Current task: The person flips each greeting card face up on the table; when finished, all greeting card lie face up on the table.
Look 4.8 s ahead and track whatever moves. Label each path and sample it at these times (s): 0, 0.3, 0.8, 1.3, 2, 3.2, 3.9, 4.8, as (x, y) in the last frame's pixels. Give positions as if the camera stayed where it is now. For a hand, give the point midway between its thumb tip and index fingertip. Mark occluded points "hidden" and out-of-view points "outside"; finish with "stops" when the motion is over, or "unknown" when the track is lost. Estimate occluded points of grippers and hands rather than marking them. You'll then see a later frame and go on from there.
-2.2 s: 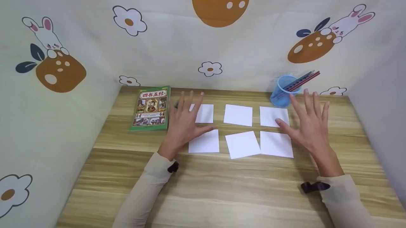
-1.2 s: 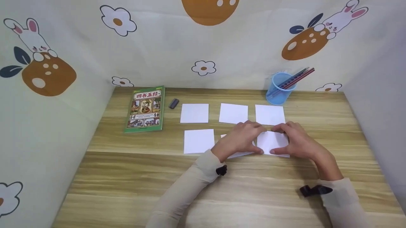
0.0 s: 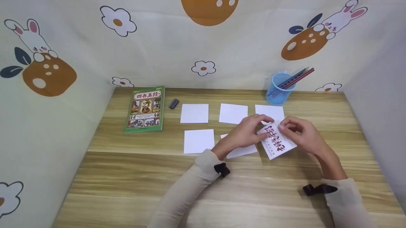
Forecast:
greeting card with plum blossoms: (240, 149) (240, 149) (240, 149) (240, 149) (240, 149) (236, 135) (239, 140) (235, 144)
left hand: (268, 129) (261, 127) (258, 138) (259, 141) (256, 138) (261, 152) (235, 142) (229, 142)
right hand: (277, 131) (275, 132) (276, 134) (277, 137) (265, 143) (281, 135) (271, 126) (232, 143)

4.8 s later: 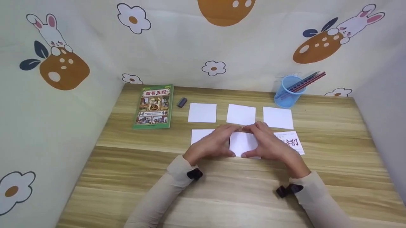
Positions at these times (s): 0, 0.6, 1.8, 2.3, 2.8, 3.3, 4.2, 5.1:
greeting card with plum blossoms: (244, 144) (246, 133) (246, 142) (246, 141) (249, 140) stops
left hand: (237, 143) (239, 122) (234, 142) (231, 145) (204, 142) (199, 143) (198, 133) (196, 136)
right hand: (239, 144) (242, 134) (244, 142) (243, 142) (216, 145) (210, 147) (201, 145) (207, 140)

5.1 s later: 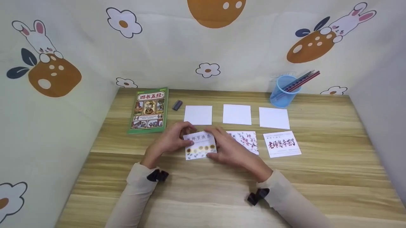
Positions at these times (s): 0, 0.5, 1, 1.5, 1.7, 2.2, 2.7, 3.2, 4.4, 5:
left hand: (192, 139) (191, 139) (214, 137) (254, 123) (263, 119) (265, 115) (267, 115) (264, 114) (266, 107) (261, 109)
right hand: (203, 143) (202, 153) (235, 137) (275, 128) (276, 128) (276, 127) (275, 126) (276, 125) (288, 118) (281, 120)

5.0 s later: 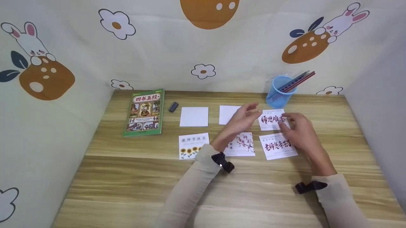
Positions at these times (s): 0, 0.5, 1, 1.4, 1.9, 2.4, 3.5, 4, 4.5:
greeting card with pink flowers: (230, 115) (233, 115) (233, 115) (233, 114) (235, 106) (237, 114) stops
left hand: (257, 109) (222, 113) (218, 116) (220, 114) (225, 107) (230, 116) (206, 106) (175, 112) (176, 113)
right hand: (277, 121) (245, 118) (240, 121) (240, 121) (236, 115) (247, 110) (230, 121) (203, 127) (200, 130)

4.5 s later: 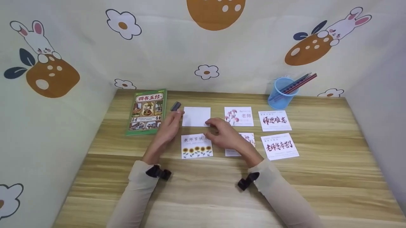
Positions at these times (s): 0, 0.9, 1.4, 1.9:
left hand: (179, 113) (185, 109) (197, 119) (192, 118)
right hand: (203, 130) (201, 125) (207, 115) (208, 127)

